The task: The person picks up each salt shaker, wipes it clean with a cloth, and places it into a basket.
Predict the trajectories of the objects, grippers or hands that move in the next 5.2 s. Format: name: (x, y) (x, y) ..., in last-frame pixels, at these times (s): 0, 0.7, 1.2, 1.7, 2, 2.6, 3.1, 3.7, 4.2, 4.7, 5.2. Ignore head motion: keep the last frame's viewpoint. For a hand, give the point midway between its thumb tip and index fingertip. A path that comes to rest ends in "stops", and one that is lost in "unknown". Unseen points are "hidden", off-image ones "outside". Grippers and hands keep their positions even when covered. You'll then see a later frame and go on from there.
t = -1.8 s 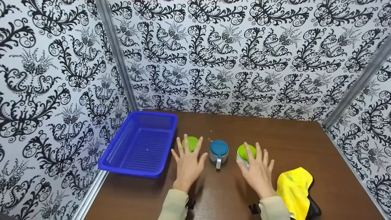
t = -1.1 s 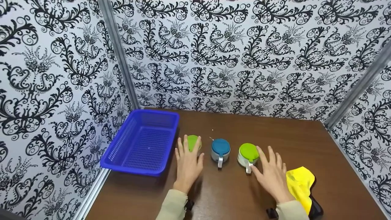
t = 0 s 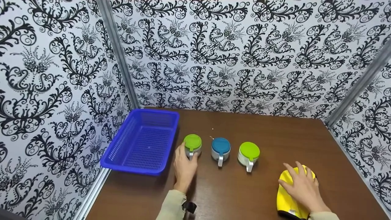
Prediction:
salt shaker with green lid: (193, 145) (193, 145) (191, 147) (194, 148) (195, 146) (197, 146) (203, 146) (208, 147) (209, 144) stops
yellow cloth with black trim: (293, 194) (295, 192) (294, 191) (290, 186) (287, 183) (267, 172) (247, 164) (224, 159) (221, 156) (222, 163) (222, 162)
left hand: (192, 149) (194, 157) (191, 159) (192, 158) (192, 157) (193, 156) (198, 156) (204, 158) (205, 158) stops
right hand: (282, 174) (288, 191) (287, 189) (285, 185) (284, 186) (272, 173) (248, 166) (226, 161) (220, 163) (221, 169) (222, 168)

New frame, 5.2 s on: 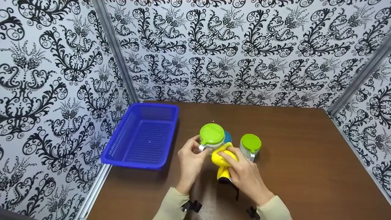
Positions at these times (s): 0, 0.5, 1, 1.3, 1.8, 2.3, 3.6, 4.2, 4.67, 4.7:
yellow cloth with black trim: (223, 160) (224, 153) (224, 153) (224, 159) (225, 161) (228, 157) (230, 155) stops
right hand: (223, 162) (224, 156) (224, 156) (224, 161) (224, 163) (230, 159) (233, 155) stops

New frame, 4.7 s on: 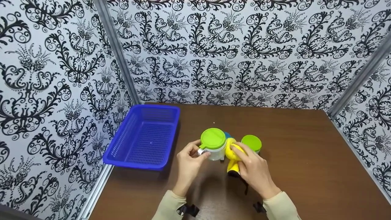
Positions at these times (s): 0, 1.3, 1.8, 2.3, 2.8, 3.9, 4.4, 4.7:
salt shaker with green lid: (213, 142) (217, 147) (218, 149) (215, 149) (220, 151) (223, 152) (223, 154) (226, 156)
yellow cloth with black trim: (233, 155) (236, 158) (236, 161) (240, 153) (237, 153) (240, 159) (243, 151) (244, 147)
left hand: (207, 155) (208, 159) (209, 160) (206, 159) (211, 160) (213, 162) (213, 163) (215, 165)
right hand: (236, 154) (236, 158) (236, 160) (242, 152) (239, 151) (241, 157) (244, 151) (245, 147)

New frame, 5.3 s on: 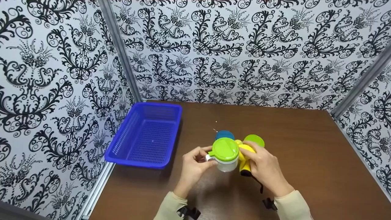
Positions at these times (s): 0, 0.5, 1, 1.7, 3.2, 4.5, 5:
salt shaker with green lid: (226, 153) (224, 152) (230, 160) (230, 162) (231, 167) (233, 171) (233, 172)
yellow cloth with black trim: (245, 156) (243, 158) (245, 146) (242, 146) (243, 149) (230, 154) (230, 153)
left hand: (215, 162) (213, 162) (218, 168) (217, 169) (217, 172) stops
right hand: (242, 155) (244, 153) (250, 148) (243, 152) (248, 151) (238, 164) (238, 162)

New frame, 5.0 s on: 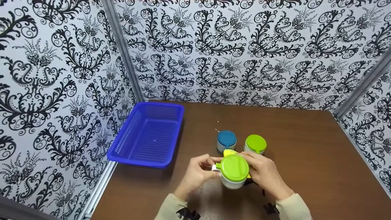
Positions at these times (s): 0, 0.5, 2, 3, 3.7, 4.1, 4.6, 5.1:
salt shaker with green lid: (235, 171) (235, 173) (222, 153) (224, 156) (225, 158) (224, 155) stops
yellow cloth with black trim: (232, 153) (243, 150) (242, 174) (243, 176) (244, 178) (249, 162) (244, 166) (236, 172)
left hand: (219, 173) (220, 174) (211, 161) (216, 167) (218, 167) (216, 166) (217, 167) (219, 168)
right hand: (240, 162) (247, 151) (242, 167) (240, 168) (240, 170) (250, 157) (242, 160) (234, 166)

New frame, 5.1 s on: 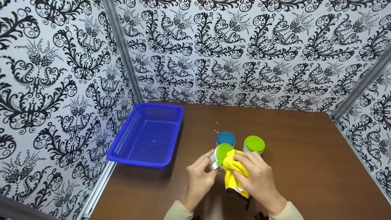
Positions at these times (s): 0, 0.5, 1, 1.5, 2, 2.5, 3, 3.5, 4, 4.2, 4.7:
salt shaker with green lid: (222, 155) (223, 157) (225, 158) (223, 158) (223, 159) (225, 163) (226, 163) (220, 162) (223, 163) (225, 165) (228, 166)
yellow cloth with black trim: (235, 172) (242, 163) (243, 163) (235, 172) (235, 169) (244, 162) (243, 163) (232, 172) (235, 167) (240, 163) (245, 163)
left hand: (219, 168) (216, 170) (218, 170) (220, 171) (221, 171) (220, 174) (220, 174) (218, 174) (220, 174) stops
right hand: (233, 165) (243, 157) (244, 156) (234, 165) (235, 163) (243, 156) (241, 158) (230, 166) (235, 161) (240, 158) (243, 156)

